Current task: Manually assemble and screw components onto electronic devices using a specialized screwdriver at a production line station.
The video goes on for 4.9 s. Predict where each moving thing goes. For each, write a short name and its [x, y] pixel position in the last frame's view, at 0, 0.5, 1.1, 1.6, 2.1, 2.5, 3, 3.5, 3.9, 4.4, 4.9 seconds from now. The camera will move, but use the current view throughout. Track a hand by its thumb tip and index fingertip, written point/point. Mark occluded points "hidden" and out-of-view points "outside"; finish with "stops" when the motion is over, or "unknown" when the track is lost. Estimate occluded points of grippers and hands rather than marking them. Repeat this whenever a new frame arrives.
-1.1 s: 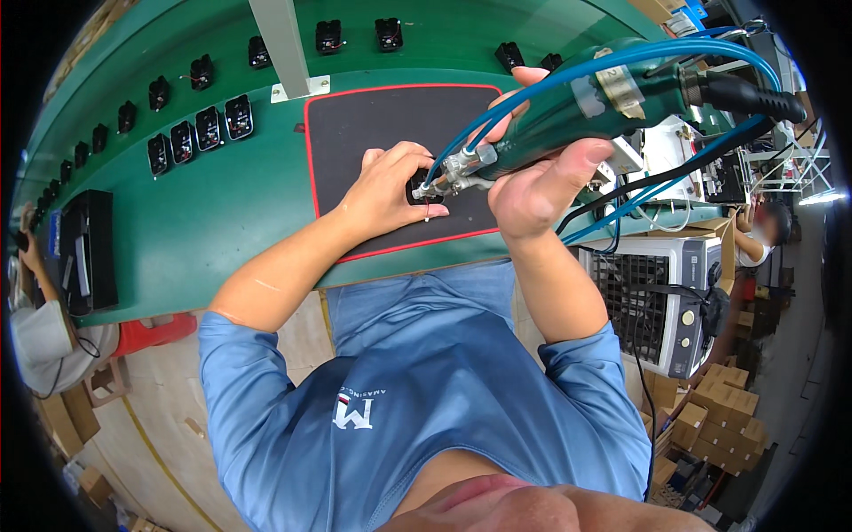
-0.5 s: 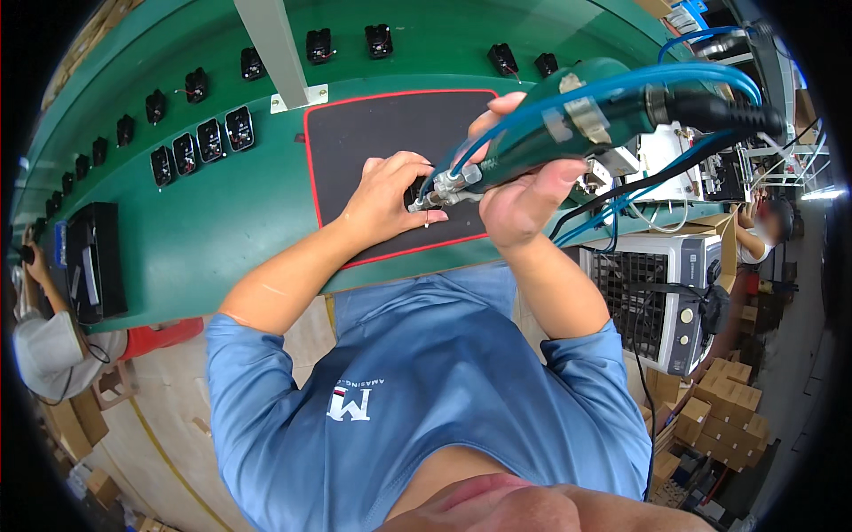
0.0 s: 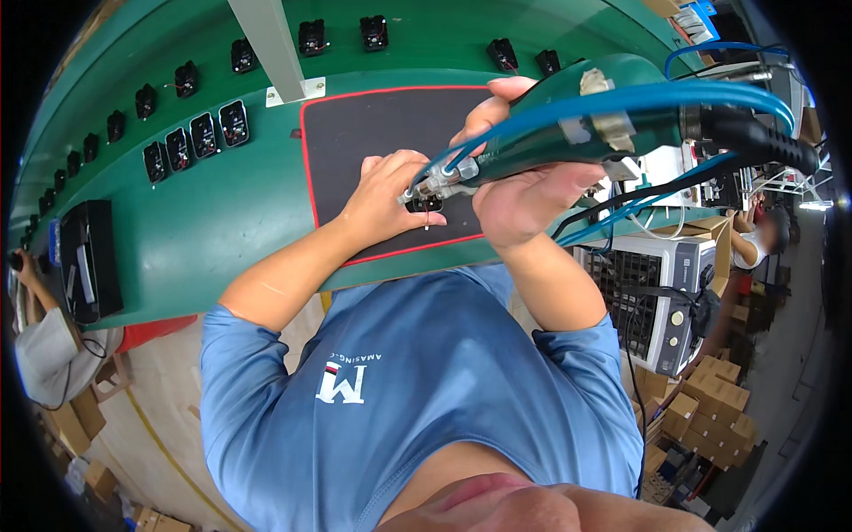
green electric screwdriver with blue hoses: [586, 125] [558, 132] [674, 173] [648, 204] [656, 218] [636, 144] [603, 147] [604, 147] [589, 144] [585, 136] [572, 131]
small black electronic device: [425, 198] [419, 195] [475, 78] [458, 31] [418, 31] stops
small black electronic device: [502, 55] [502, 55] [502, 55] [502, 55] [503, 56] [447, 181] [442, 186] [442, 185] [443, 188] [442, 194] [439, 196]
left hand: [440, 223]/[433, 169] [438, 223]/[431, 170] [437, 115]/[436, 59] [403, 64]/[424, 23] [487, 77]/[482, 32] [434, 209]/[449, 152] [448, 221]/[452, 162] stops
right hand: [622, 190]/[489, 80] [582, 189]/[471, 99] [688, 228]/[608, 120] [655, 245]/[597, 163] [659, 260]/[605, 176] [658, 207]/[556, 100] [630, 206]/[524, 99] [631, 210]/[529, 100] [623, 207]/[521, 106] [617, 197]/[512, 91] [600, 189]/[500, 98]

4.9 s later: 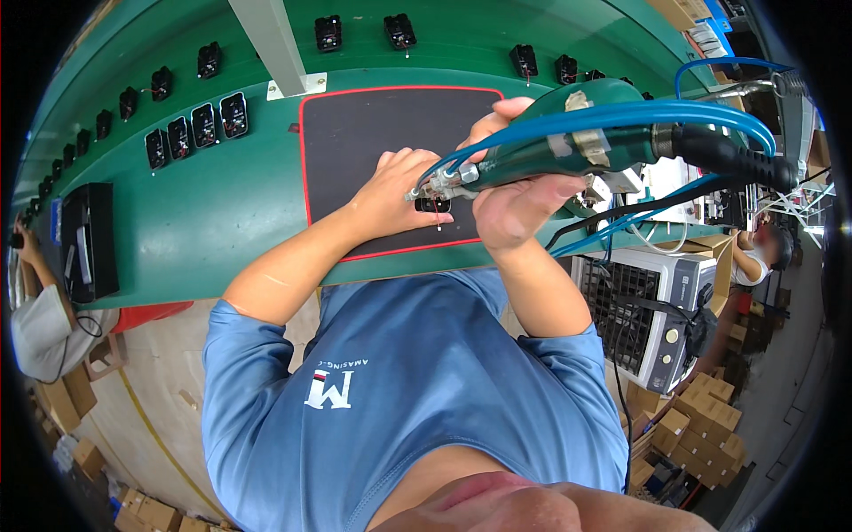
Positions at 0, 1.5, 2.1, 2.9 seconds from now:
green electric screwdriver with blue hoses: [570, 138] [643, 235] [630, 157] [603, 163]
small black electronic device: [433, 197] [449, 32] stops
small black electronic device: [524, 61] [509, 62] [436, 195] [448, 183]
left hand: [445, 221]/[451, 165] [510, 79]/[509, 36] [443, 217]/[460, 162] [456, 218]/[464, 156]
right hand: [594, 201]/[499, 100] [643, 271]/[601, 190] [640, 217]/[568, 101] [615, 216]/[535, 120]

